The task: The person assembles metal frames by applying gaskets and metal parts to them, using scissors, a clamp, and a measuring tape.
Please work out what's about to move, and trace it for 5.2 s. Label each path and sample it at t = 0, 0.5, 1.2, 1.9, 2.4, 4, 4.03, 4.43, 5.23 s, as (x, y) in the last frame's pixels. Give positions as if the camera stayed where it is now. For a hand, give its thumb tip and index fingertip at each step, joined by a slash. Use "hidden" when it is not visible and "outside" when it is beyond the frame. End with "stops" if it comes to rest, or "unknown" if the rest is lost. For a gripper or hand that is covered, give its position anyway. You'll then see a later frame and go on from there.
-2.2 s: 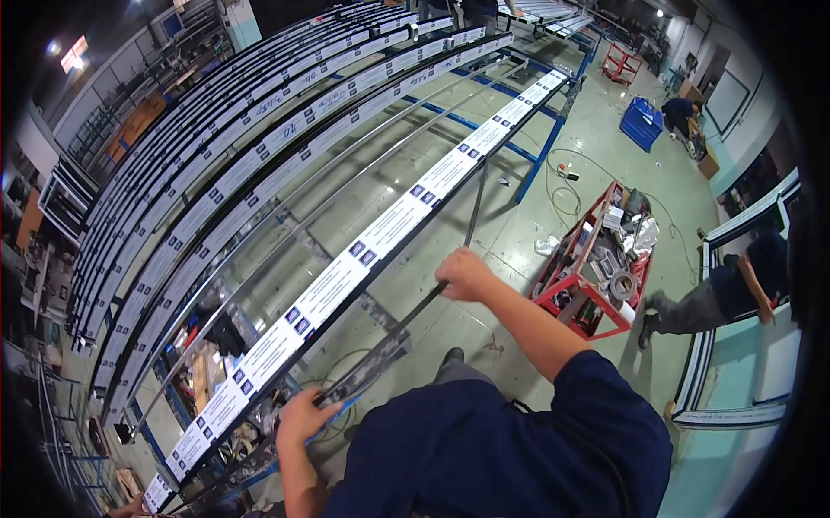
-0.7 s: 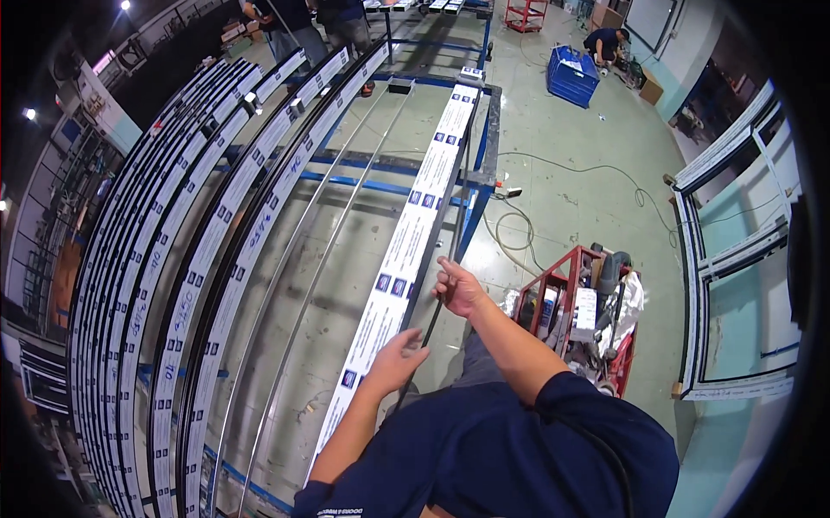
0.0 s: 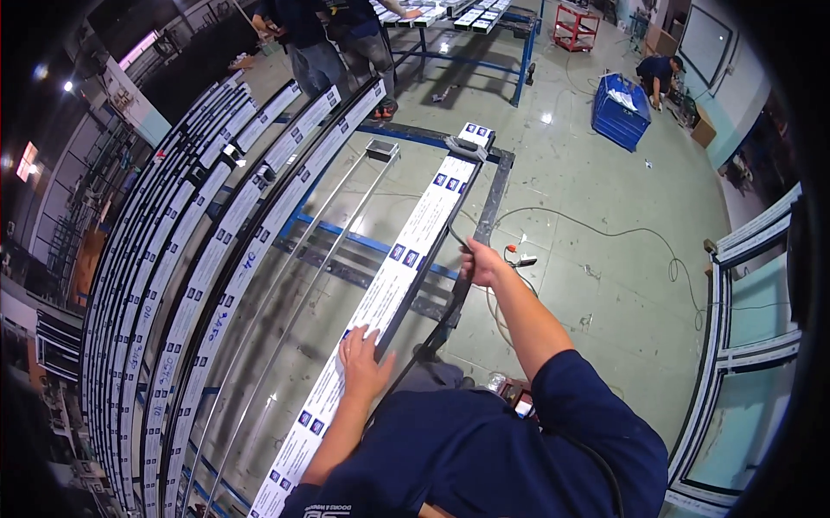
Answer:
black rubber gasket strip: (456, 298) (529, 245) (502, 181) (572, 182) (441, 378) outside outside outside hidden
left hand: (392, 356)/(376, 335) (418, 282)/(393, 257) (474, 172)/(440, 152) (470, 171)/(436, 153) (480, 239)/(476, 250) outside outside unknown
right hand: (472, 239)/(468, 250) (520, 200)/(519, 211) (487, 152)/(493, 156) (573, 142)/(570, 154) (493, 234)/(494, 233) outside outside outside outside

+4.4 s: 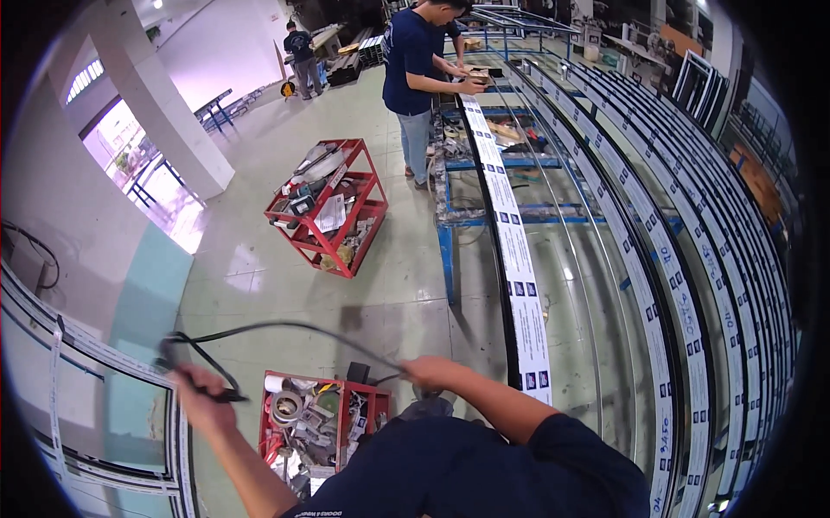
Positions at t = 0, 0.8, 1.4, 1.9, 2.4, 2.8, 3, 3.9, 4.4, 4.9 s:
black rubber gasket strip: (253, 328) (208, 278) (297, 206) (225, 240) (218, 243) (193, 230) (187, 225) (217, 158) (272, 131) (294, 110)
left hand: (179, 371)/(197, 373) (141, 329)/(142, 320) (270, 220)/(280, 226) (174, 262)/(179, 267) (218, 244)/(225, 246) (198, 232)/(198, 239) (190, 224)/(191, 230) (216, 159)/(217, 162) (248, 159)/(250, 161) (247, 160)/(245, 166)
right hand: (402, 381)/(409, 377) (353, 282)/(362, 280) (328, 204)/(334, 203) (306, 216)/(313, 218) (223, 238)/(224, 237) (195, 225)/(190, 226) (194, 216)/(189, 217) (218, 153)/(219, 159) (271, 133)/(274, 133) (298, 109)/(301, 108)

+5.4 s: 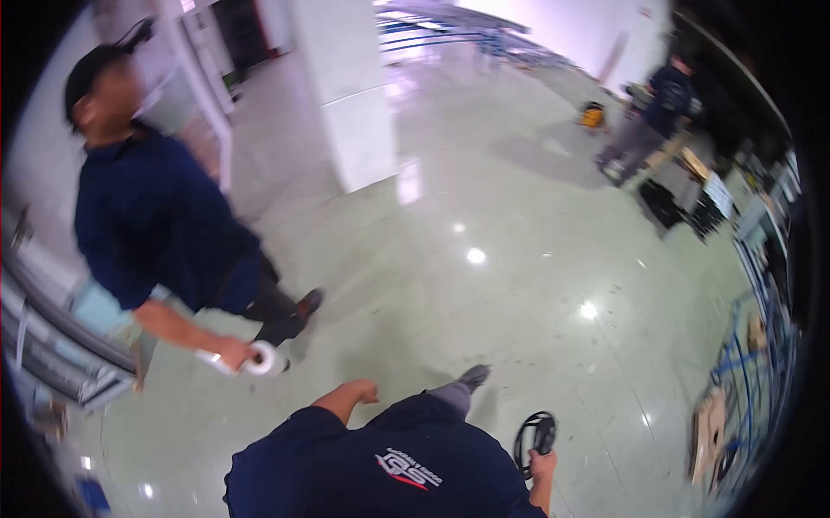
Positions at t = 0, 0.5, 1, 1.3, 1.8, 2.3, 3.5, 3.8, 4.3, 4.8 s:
black rubber gasket strip: (536, 440) (654, 376) (709, 328) (727, 293) hidden hidden (787, 249) hidden hidden hidden
left hand: (382, 404)/(376, 398) (581, 275)/(576, 273) (627, 292)/(619, 291) (640, 287)/(632, 287) (698, 248)/(694, 248) (719, 261)/(715, 260) (747, 240)/(744, 239) (742, 235)/(739, 235) (748, 183)/(748, 176) (736, 182)/(733, 181)
right hand: (532, 455)/(538, 455) (620, 415)/(623, 422) (693, 355)/(695, 360) (713, 316)/(716, 316) (729, 298)/(730, 301) (747, 300)/(747, 305) (787, 283)/(785, 286) (761, 262)/(761, 263) (739, 220)/(738, 222) (728, 200)/(726, 202)

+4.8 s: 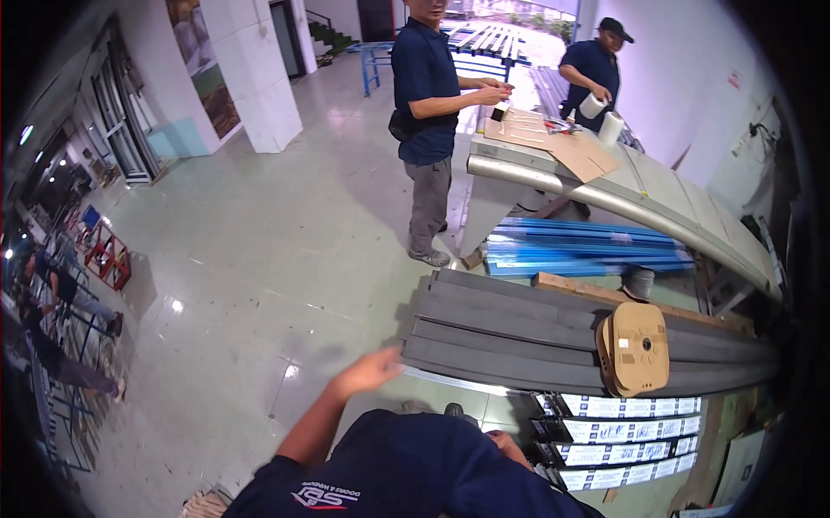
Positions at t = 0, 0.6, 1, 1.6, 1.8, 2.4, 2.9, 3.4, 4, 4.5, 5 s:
left hand: (401, 373)/(399, 355) (392, 443)/(384, 440) (394, 443)/(387, 438) (393, 421)/(389, 419) (393, 423)/(389, 419) (392, 421)/(387, 421) (410, 421)/(412, 419) (416, 437)/(421, 436) (412, 432)/(417, 432) (349, 466)/(346, 473) (284, 434)/(286, 443)
right hand: (485, 436)/(487, 437) (525, 377)/(527, 376) (485, 396)/(487, 394) (503, 395)/(507, 397) (494, 399)/(498, 398) (501, 397)/(506, 398) (489, 390)/(488, 386) (491, 389)/(493, 388) (503, 407)/(507, 405) (455, 384)/(457, 379) (366, 358)/(376, 357)

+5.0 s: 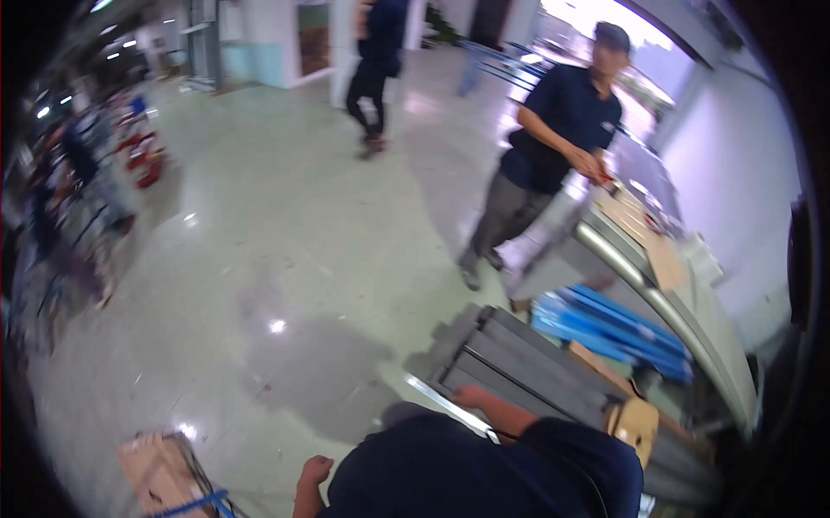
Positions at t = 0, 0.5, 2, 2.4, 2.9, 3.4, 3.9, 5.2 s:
left hand: (334, 459)/(330, 465) (271, 324)/(270, 330) (233, 216)/(230, 221) (214, 237)/(213, 245) (175, 223)/(176, 231) (146, 217)/(147, 224) (138, 196)/(139, 202) (157, 125)/(156, 128)
right hand: (449, 401)/(455, 400) (380, 299)/(391, 301) (311, 235)/(321, 242) (303, 221)/(313, 228) (235, 182)/(242, 185) (209, 165)/(213, 169) (160, 151)/(164, 153) (186, 100)/(189, 101)

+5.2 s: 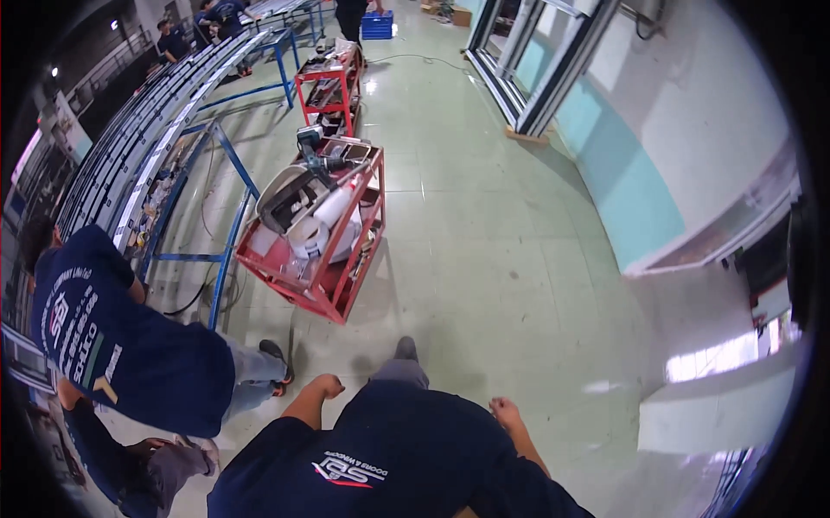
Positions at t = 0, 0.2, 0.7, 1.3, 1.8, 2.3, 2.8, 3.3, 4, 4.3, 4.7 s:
left hand: (345, 403)/(338, 405) (376, 301)/(370, 305) (415, 197)/(410, 203) (374, 100)/(374, 105) (314, 93)/(314, 98) (270, 125)/(271, 130) (246, 161)/(249, 165) (229, 192)/(234, 196) (217, 224)/(224, 228) (204, 235)/(210, 241) (201, 241)/(207, 247)
right hand: (487, 415)/(490, 413) (507, 365)/(507, 368) (518, 241)/(522, 246) (437, 109)/(439, 112) (365, 90)/(367, 94) (281, 102)/(282, 105) (197, 138)/(195, 143) (145, 184)/(143, 188) (124, 223)/(117, 223) stops

